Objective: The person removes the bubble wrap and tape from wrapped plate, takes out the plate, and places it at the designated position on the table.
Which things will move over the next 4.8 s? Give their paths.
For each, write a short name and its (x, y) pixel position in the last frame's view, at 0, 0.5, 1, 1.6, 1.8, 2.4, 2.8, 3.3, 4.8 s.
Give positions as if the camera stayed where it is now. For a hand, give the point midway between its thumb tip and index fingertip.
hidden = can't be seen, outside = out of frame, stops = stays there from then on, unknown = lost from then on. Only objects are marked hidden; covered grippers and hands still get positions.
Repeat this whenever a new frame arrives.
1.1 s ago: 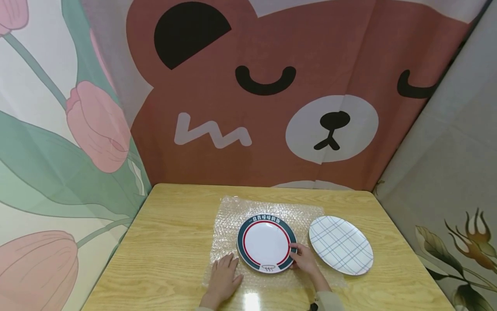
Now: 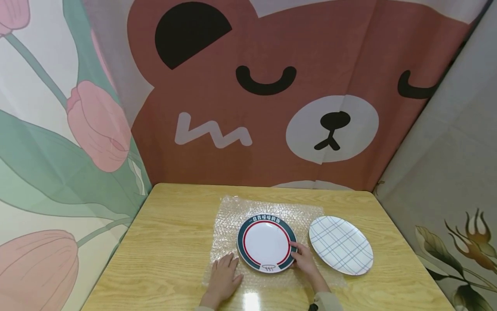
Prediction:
white plate with teal rim and red ring: (267, 244) (268, 244) (268, 244) (271, 243) (273, 242) (277, 239) (282, 237) (287, 236) (302, 235)
right hand: (293, 250) (294, 250) (295, 250) (296, 249) (298, 249) (303, 247) (307, 244) (313, 245) (329, 246)

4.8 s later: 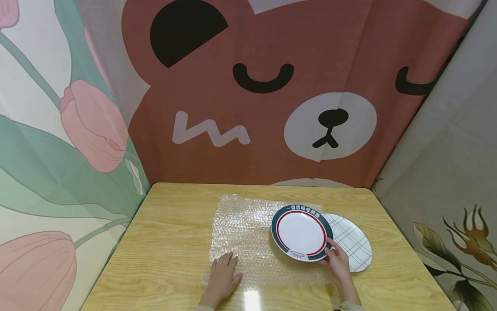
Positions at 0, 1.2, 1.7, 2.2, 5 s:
white plate with teal rim and red ring: (301, 233) (314, 234) (320, 235) (323, 236) (337, 241)
right hand: (328, 244) (339, 247) (345, 249) (348, 251) (364, 258)

